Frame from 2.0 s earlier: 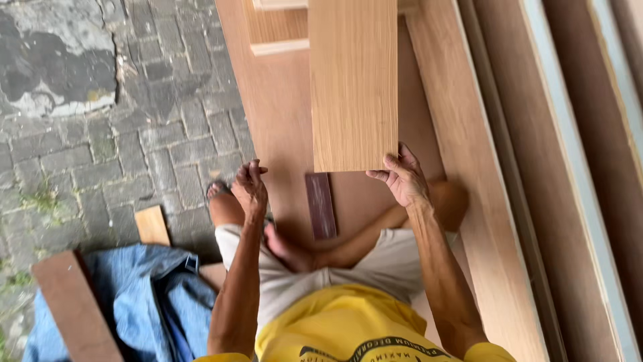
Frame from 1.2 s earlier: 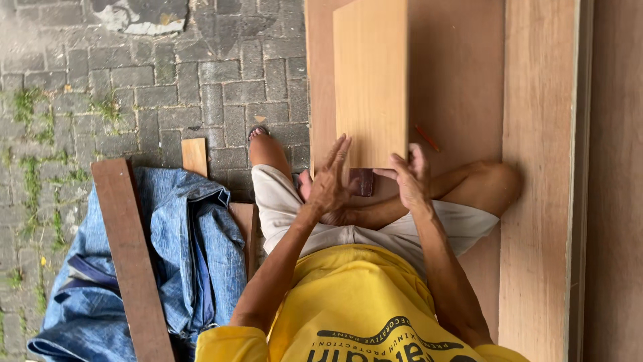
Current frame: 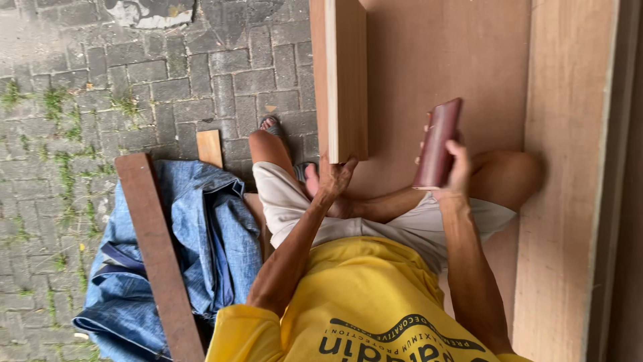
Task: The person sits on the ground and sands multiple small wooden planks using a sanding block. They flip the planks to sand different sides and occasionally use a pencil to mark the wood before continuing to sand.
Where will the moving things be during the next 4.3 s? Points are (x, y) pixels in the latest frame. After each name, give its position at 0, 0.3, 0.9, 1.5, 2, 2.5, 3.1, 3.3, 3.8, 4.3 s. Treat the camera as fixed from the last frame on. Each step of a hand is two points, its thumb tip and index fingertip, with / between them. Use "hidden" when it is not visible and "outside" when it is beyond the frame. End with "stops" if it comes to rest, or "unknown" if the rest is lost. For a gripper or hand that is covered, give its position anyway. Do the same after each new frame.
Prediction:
light wooden plank: (345, 72) (372, 73) (372, 70) (395, 70) (407, 72) (411, 71) (377, 21) (377, 15) (379, 13) outside
maroon sanding block: (438, 144) (486, 161) (471, 173) (467, 171) (462, 170) (454, 157) (419, 89) (407, 76) outside (404, 75)
left hand: (355, 158)/(333, 146) (374, 153)/(357, 138) (372, 153)/(358, 137) (387, 152)/(381, 109) (408, 155)/(402, 108) (415, 151)/(406, 109) (389, 86)/(377, 54) (393, 96)/(379, 57) (384, 109)/(378, 55) (387, 85)/(383, 54)
right hand: (449, 142)/(446, 123) (516, 156)/(485, 134) (493, 163)/(467, 142) (486, 158)/(461, 139) (478, 158)/(455, 139) (465, 144)/(452, 131) (391, 95)/(405, 53) (373, 85)/(382, 47) outside (360, 66)/(370, 30)

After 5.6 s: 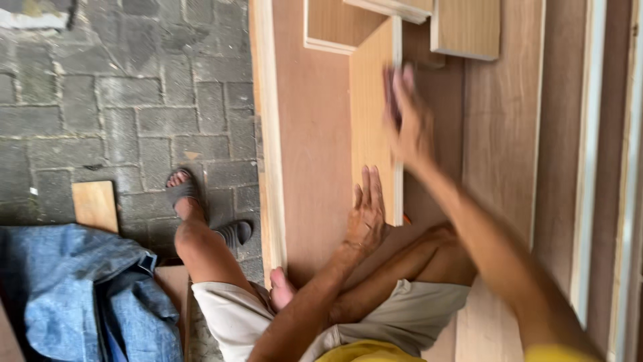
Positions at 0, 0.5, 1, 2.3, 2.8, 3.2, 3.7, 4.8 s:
light wooden plank: (376, 123) (371, 116) (379, 122) (377, 114) (382, 122) (382, 114) (375, 107) (372, 119)
maroon sanding block: (397, 99) (397, 146) (408, 137) (405, 134) (410, 74) outside (399, 70) (403, 182)
left hand: (379, 220)/(375, 173) (385, 219)/(374, 168) (382, 221)/(377, 178) (382, 218)/(374, 171) (380, 221)/(379, 176) (378, 212)/(375, 159) (377, 213)/(373, 162) (378, 194)/(370, 161)
right hand: (388, 106)/(398, 74) (381, 164)/(392, 125) (388, 153)/(412, 115) (385, 151)/(408, 114) (391, 89)/(412, 49) outside (386, 84)/(402, 44) (385, 197)/(403, 165)

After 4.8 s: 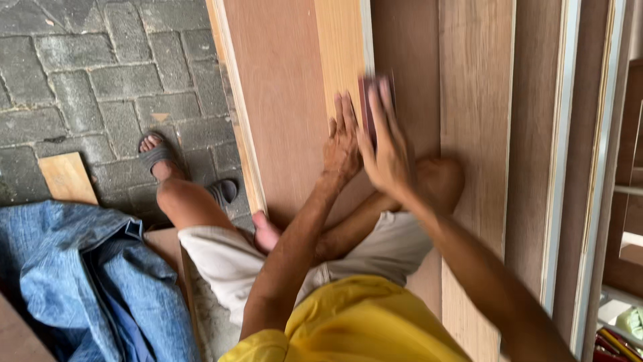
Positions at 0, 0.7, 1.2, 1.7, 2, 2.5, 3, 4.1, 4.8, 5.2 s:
light wooden plank: (344, 50) (344, 38) (344, 49) (346, 37) (346, 30) (346, 23) (347, 33) (337, 106) (347, 153) (364, 128)
maroon sanding block: (377, 109) (374, 97) (376, 98) (371, 41) outside (374, 88) (374, 98) (431, 196) (463, 163) (402, 227)
left hand: (358, 132)/(346, 97) (365, 137)/(346, 89) (356, 129)/(346, 92) (360, 140)/(349, 96) (364, 148)/(346, 88) (362, 123)/(357, 88) (364, 143)/(347, 90) (277, 189)/(276, 182) (224, 115)/(217, 83) (386, 101)/(350, 51)
right hand: (361, 127)/(375, 89) (360, 116)/(370, 76) (361, 117)/(373, 82) (356, 64)/(368, 16) (356, 13)/outside (361, 109)/(372, 68) (357, 118)/(362, 78) (433, 195)/(432, 173) (478, 163)/(459, 128) (415, 226)/(400, 192)

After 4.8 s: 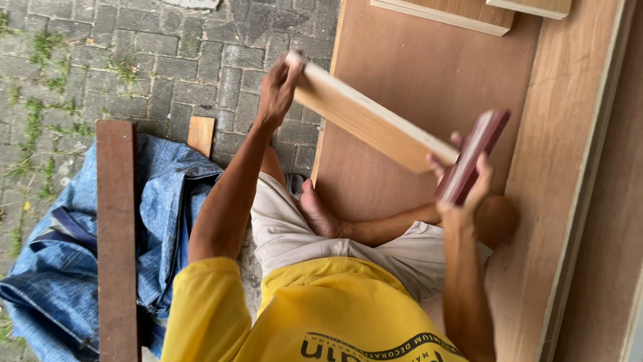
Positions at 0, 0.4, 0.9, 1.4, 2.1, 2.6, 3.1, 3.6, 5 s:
light wooden plank: (372, 119) (393, 109) (404, 104) (414, 60) (416, 53) (415, 37) (414, 40) (416, 45) (411, 41)
maroon sanding block: (472, 159) (407, 207) (428, 188) (424, 136) outside (411, 94) (428, 31) outside outside
left hand: (298, 65)/(304, 53) (408, 85)/(398, 54) (391, 183)/(390, 145) (413, 147)/(406, 103) (411, 154)/(400, 90) (406, 123)/(400, 88) (405, 139)/(401, 85) (397, 132)/(402, 85) (397, 120)/(397, 83)
right hand: (481, 155)/(477, 131) (416, 204)/(416, 181) (436, 179)/(430, 168) (411, 140)/(439, 108) (430, 0)/outside (394, 106)/(412, 76) (415, 45)/(430, 2) outside outside

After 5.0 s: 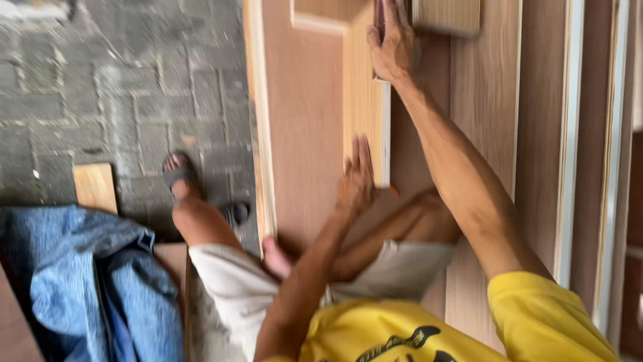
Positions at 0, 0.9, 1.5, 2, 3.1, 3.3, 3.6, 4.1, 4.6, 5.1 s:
light wooden plank: (366, 96) (358, 87) (361, 82) (362, 85) (359, 80) (359, 81) (351, 78) (297, 164) (295, 160) (297, 174)
maroon sanding block: (389, 25) (381, 143) (381, 156) (386, 82) outside (378, 17) (398, 217) (415, 149) (412, 156) (412, 156)
orange pencil: (394, 190) (394, 190) (394, 190) (394, 190) (394, 190) (394, 190) (394, 190) (394, 190) (385, 175) (420, 168)
left hand: (364, 174)/(360, 141) (367, 175)/(358, 127) (374, 165)/(359, 130) (372, 182)/(359, 133) (358, 168)/(356, 123) (364, 176)/(356, 127) (344, 171)/(332, 134) (275, 228)/(266, 218) (261, 211)/(253, 199) (239, 211)/(221, 198)
right hand: (373, 26)/outside (367, 156)/(378, 123) (365, 171)/(380, 138) (372, 93)/(389, 56) (366, 0)/outside (361, 21)/outside (383, 233)/(407, 199) (397, 165)/(415, 147) (383, 177)/(388, 174) (406, 164)/(409, 166)

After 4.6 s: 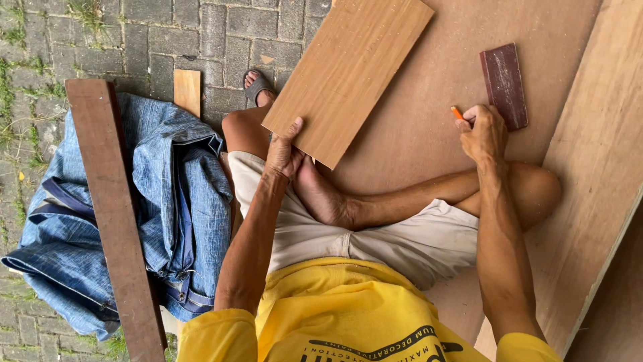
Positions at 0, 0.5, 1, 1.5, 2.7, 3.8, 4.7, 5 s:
light wooden plank: (349, 72) (346, 88) (340, 135) (338, 154) (385, 107) (396, 116) stops
orange pencil: (460, 117) (509, 103) (439, 128) (369, 128) (455, 123) (431, 131) (455, 127) (423, 145)
left hand: (300, 121)/(297, 110) (276, 112)/(264, 99) (282, 131)/(276, 127) (287, 149)/(281, 141) (321, 136)/(313, 129) (325, 151)/(326, 128) stops
right hand: (459, 122)/(466, 119) (492, 101)/(496, 106) (427, 117)/(421, 114) (353, 126)/(352, 121) (448, 111)/(445, 102) (420, 123)/(418, 117) (442, 118)/(437, 114) (410, 138)/(406, 131)

